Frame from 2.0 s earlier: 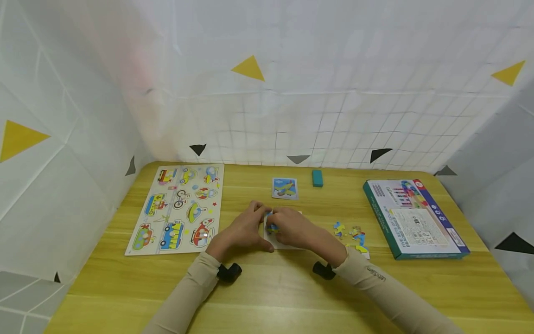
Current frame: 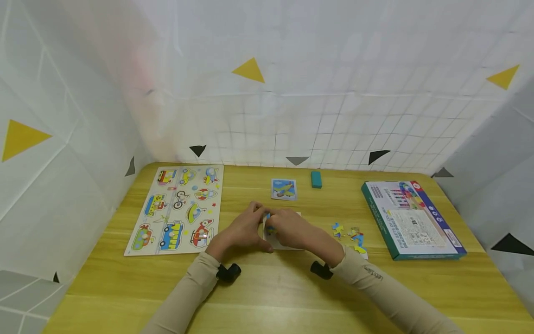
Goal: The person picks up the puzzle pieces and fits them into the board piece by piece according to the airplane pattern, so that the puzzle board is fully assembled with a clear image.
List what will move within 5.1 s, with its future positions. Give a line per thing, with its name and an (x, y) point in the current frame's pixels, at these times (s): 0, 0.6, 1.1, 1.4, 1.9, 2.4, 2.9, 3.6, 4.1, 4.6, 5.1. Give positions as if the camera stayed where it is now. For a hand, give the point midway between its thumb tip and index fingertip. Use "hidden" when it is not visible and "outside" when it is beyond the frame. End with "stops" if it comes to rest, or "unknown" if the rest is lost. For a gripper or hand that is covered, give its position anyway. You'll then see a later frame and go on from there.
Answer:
right hand: (276, 234) (277, 236) (278, 234) (277, 233) (277, 233) (276, 231) (292, 221) (315, 219) (327, 219) (336, 226) (337, 231)

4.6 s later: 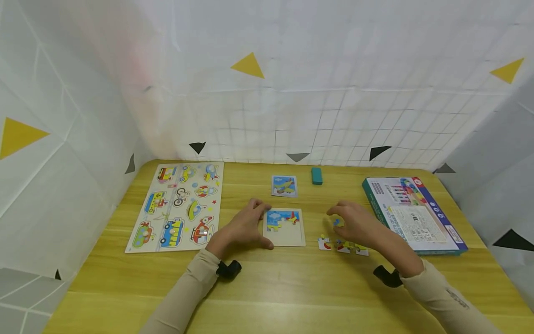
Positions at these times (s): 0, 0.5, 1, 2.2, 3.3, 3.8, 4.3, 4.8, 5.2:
yellow and blue airplane body puzzle piece: (338, 224) (338, 226) (338, 224) (324, 220) (303, 218) (298, 219) (294, 221) (287, 222) (284, 222)
right hand: (336, 223) (337, 227) (338, 228) (323, 222) (304, 223) (299, 223) (294, 224) (288, 226) (286, 227)

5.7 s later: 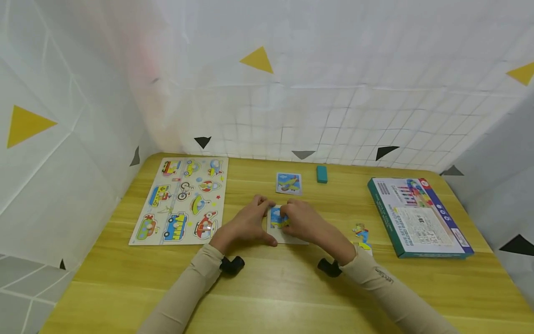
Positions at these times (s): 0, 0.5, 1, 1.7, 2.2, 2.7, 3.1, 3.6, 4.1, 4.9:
right hand: (288, 224) (289, 227) (285, 225) (306, 220) (326, 219) (340, 219) (352, 220) (360, 228) stops

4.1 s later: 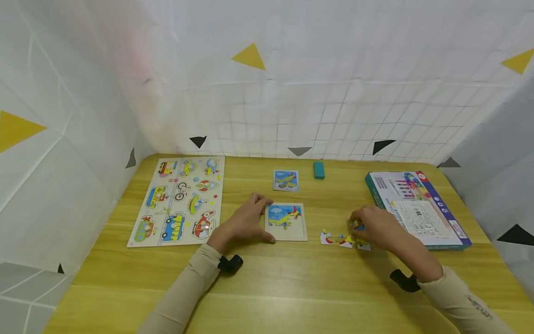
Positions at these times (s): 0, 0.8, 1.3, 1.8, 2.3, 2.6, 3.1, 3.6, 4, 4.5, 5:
blue puzzle piece with yellow patch: (360, 226) (356, 223) (352, 221) (344, 218) (336, 218) (331, 218) (324, 219) (318, 219) (313, 219) (308, 218) (302, 220)
right hand: (356, 229) (355, 225) (353, 222) (344, 220) (335, 220) (330, 221) (322, 222) (317, 222) (313, 221) (307, 221) (302, 222)

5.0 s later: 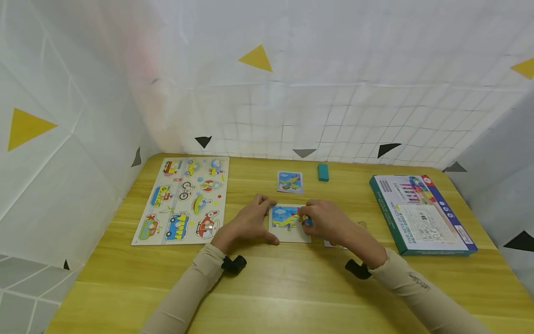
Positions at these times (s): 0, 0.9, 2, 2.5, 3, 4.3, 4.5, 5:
white and red corner puzzle piece: (329, 244) (329, 244) (329, 244) (329, 244) (328, 239) (314, 233) (310, 232) (304, 231)
right hand: (306, 224) (301, 226) (301, 220) (321, 224) (329, 240) (316, 236) (312, 236) (306, 236)

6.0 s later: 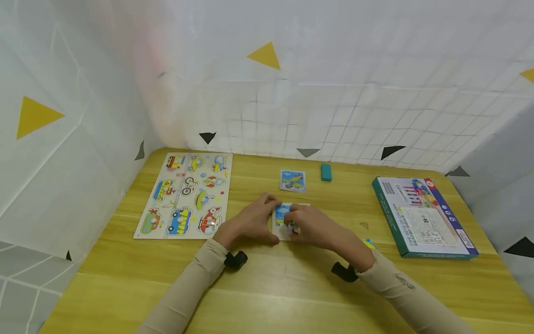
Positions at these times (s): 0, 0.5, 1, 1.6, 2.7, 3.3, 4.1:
white and red corner puzzle piece: (294, 229) (287, 229) (282, 231) stops
right hand: (294, 232) (289, 231) (284, 234) (283, 233) (284, 232) (282, 235) (302, 231)

